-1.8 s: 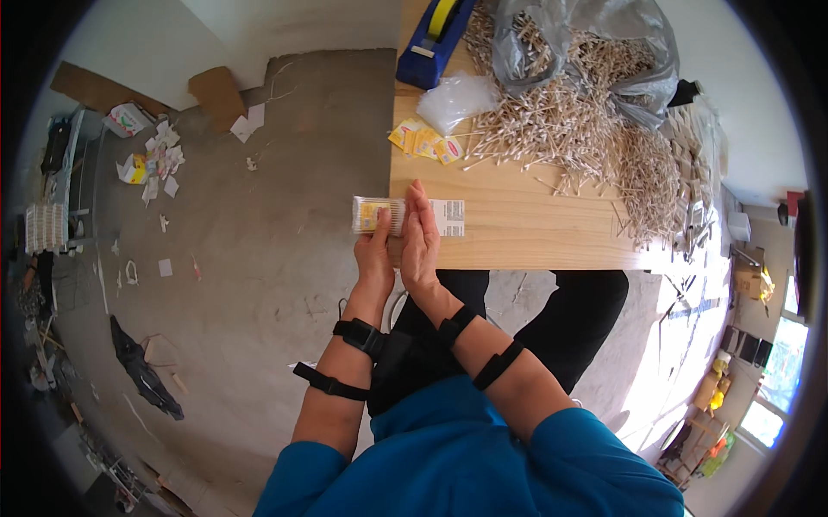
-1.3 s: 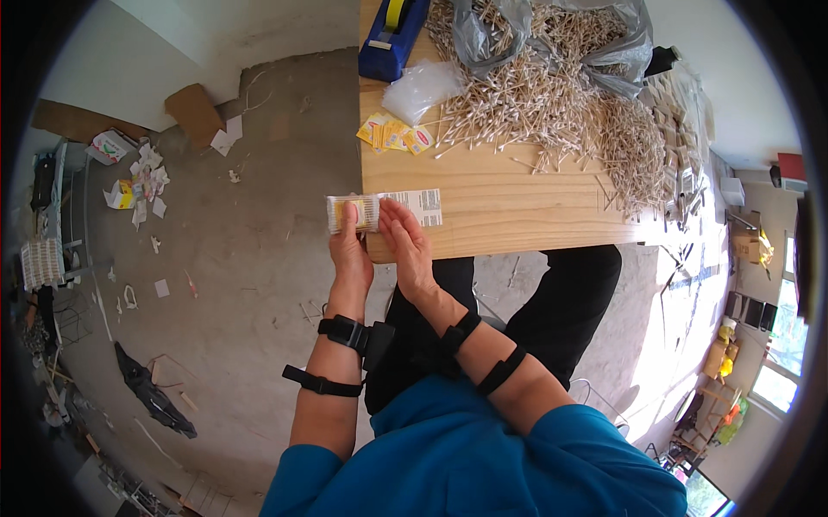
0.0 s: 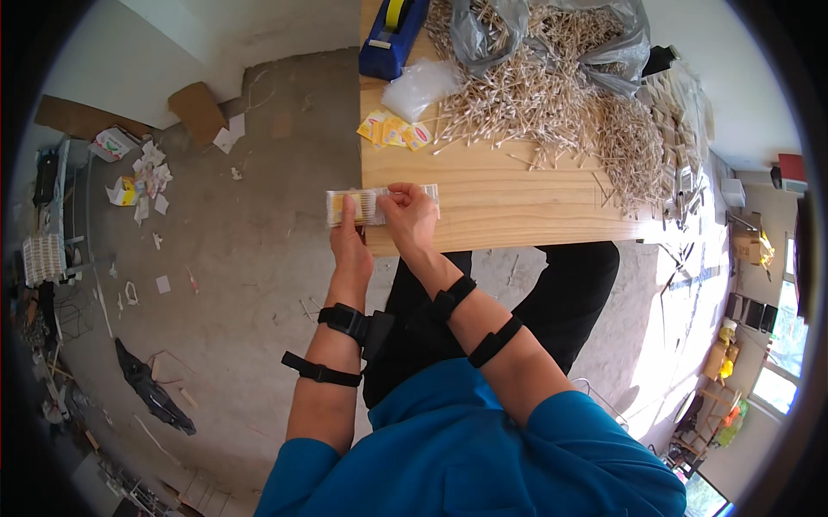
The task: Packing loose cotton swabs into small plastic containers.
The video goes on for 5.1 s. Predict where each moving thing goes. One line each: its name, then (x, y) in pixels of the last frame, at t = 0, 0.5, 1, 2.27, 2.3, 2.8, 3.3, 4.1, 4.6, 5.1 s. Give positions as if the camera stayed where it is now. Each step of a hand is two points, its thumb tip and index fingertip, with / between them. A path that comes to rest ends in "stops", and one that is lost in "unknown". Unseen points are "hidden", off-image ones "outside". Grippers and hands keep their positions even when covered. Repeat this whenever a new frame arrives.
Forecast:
right hand: (382, 197)/(391, 192) (394, 207)/(388, 198) (398, 213)/(385, 212) (377, 233)/(380, 200) (377, 234)/(381, 200) (378, 226)/(387, 191) (399, 209)/(386, 209) (392, 209)/(379, 204) (407, 203)/(401, 194) (492, 241)/(478, 233)

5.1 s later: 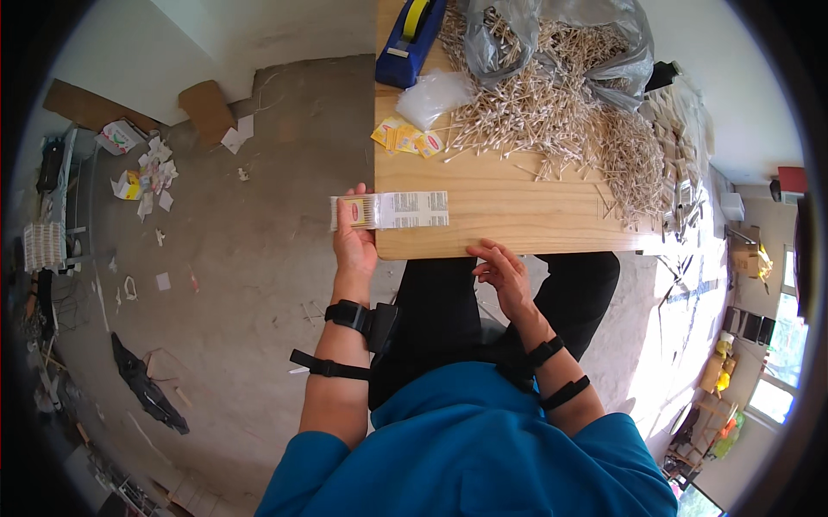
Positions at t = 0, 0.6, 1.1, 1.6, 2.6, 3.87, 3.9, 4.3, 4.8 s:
small clear packet of cotton swabs with yellow label: (354, 212) (302, 221) (489, 217) (578, 274) hidden hidden hidden (519, 220) (517, 207)
left hand: (337, 199)/(352, 188) (276, 221)/(286, 203) (448, 214)/(484, 190) (548, 251)/(539, 217) (527, 230)/(521, 224) (524, 225)/(522, 224) (518, 223)/(518, 223) (516, 218)/(517, 212) (517, 197)/(515, 193)
right hand: (495, 248)/(481, 240) (459, 255)/(447, 247) (512, 246)/(509, 231) (589, 281)/(592, 274) (535, 229)/(540, 229) (532, 225)/(524, 220) (528, 226)/(515, 219) (526, 221)/(526, 216) (528, 201)/(529, 199)

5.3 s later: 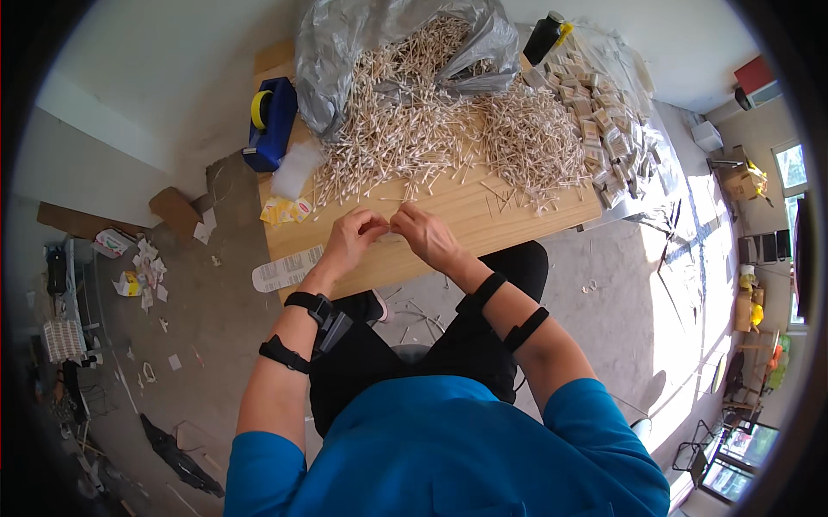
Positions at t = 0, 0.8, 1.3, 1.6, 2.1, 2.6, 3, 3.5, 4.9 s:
small clear packet of cotton swabs with yellow label: (388, 235) (399, 232) (403, 233) (405, 228) (407, 232) (427, 241) (446, 353) (460, 426) (420, 227)
left hand: (385, 232)/(383, 226) (393, 226)/(389, 223) (398, 229)/(398, 217) (399, 220)/(396, 214) (400, 229)/(399, 223) (455, 303)/(402, 223) (474, 388)/(446, 358) (486, 447)/(476, 458) (422, 223)/(423, 214)
right hand: (398, 231)/(398, 225) (406, 223)/(404, 219) (408, 226)/(411, 222) (416, 223)/(415, 216) (422, 227)/(417, 221) (448, 241)/(426, 241) (460, 317)/(401, 300) (429, 360)/(384, 333) (434, 224)/(439, 222)

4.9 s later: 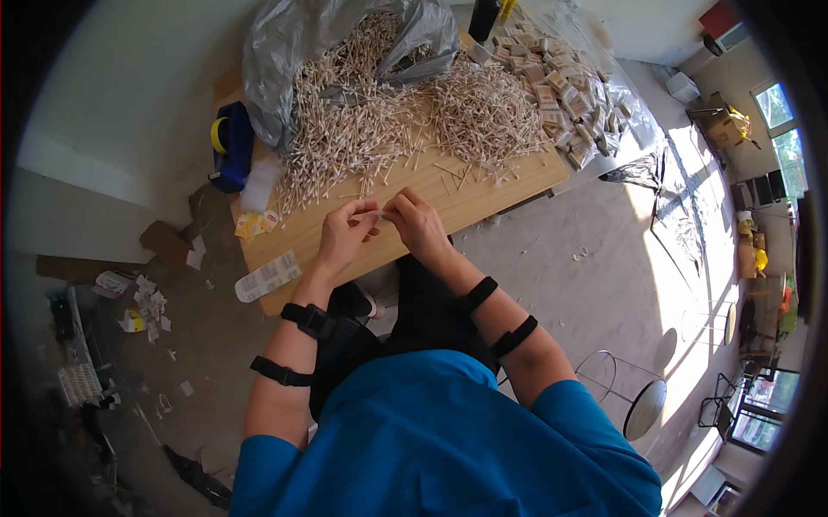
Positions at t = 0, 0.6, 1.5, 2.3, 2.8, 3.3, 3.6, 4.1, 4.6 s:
small clear packet of cotton swabs with yellow label: (375, 218) (374, 233) (373, 236) (376, 236) hidden hidden hidden (383, 250) hidden
left hand: (376, 214)/(377, 205) (373, 229)/(375, 223) (367, 230)/(370, 224) (374, 227)/(374, 222) (385, 229)/(382, 228) (392, 217)/(386, 217) (395, 220)/(390, 221) (376, 244)/(375, 238) (389, 253)/(386, 251)
right hand: (387, 213)/(392, 210) (386, 228)/(387, 226) (384, 232)/(384, 226) (387, 229)/(386, 226) (391, 228)/(392, 223) (400, 220)/(401, 219) (401, 221)/(399, 218) (400, 244)/(384, 238) (407, 261)/(401, 250)

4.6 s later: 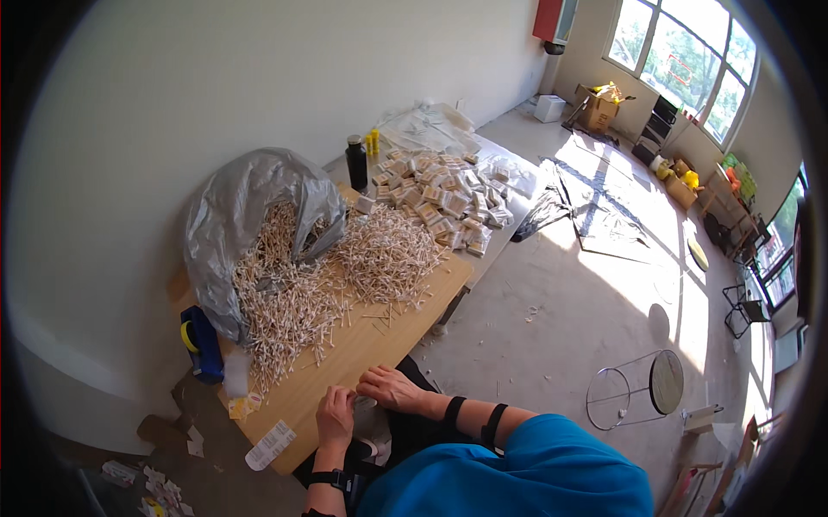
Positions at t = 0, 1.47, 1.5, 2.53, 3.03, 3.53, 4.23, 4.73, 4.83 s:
small clear packet of cotton swabs with yellow label: hidden (349, 371) (349, 368) (336, 373) (329, 375) (345, 380) stops
left hand: (353, 396)/(349, 395) (268, 455)/(262, 452) (276, 469)/(269, 466) outside (243, 462)/(219, 463) (190, 360)/(175, 358) (186, 360)/(174, 358) (220, 374)/(200, 378) (222, 374)/(198, 379)
right hand: (369, 397)/(360, 391) (350, 354)/(351, 355) (349, 356)/(348, 355) (333, 360)/(330, 357) (332, 362)/(330, 359) (356, 363)/(351, 359) (359, 367)/(352, 362) (359, 358)/(355, 357) (359, 357)/(356, 356)

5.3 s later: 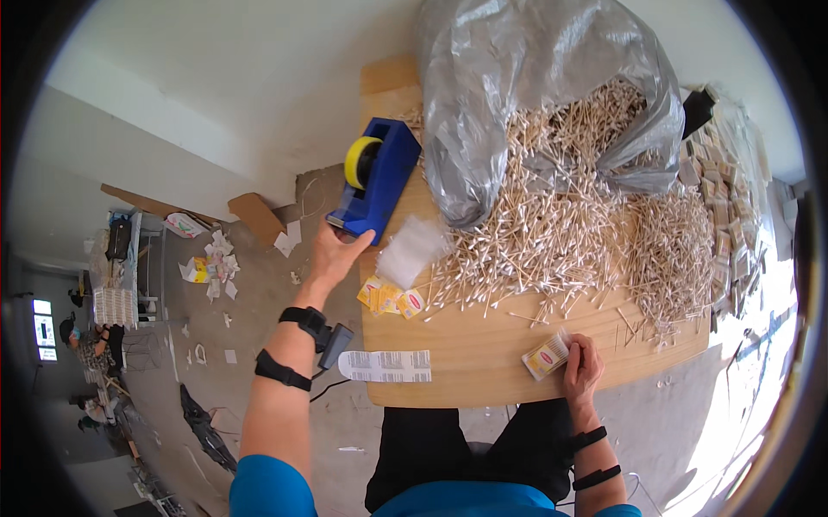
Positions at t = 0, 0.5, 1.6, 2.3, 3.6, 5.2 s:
small clear packet of cotton swabs with yellow label: (546, 355) (548, 364) (560, 326) (568, 284) hidden (538, 469)
left hand: (371, 233)/(347, 215) (350, 236)/(337, 215) (315, 360)/(284, 327) (384, 481)/(376, 476) outside (467, 495)/(473, 470)
right hand: (576, 345)/(573, 340) (577, 354)/(573, 348) (586, 318)/(583, 307) (584, 277)/(584, 271) (440, 269)/(447, 258) (568, 467)/(572, 461)

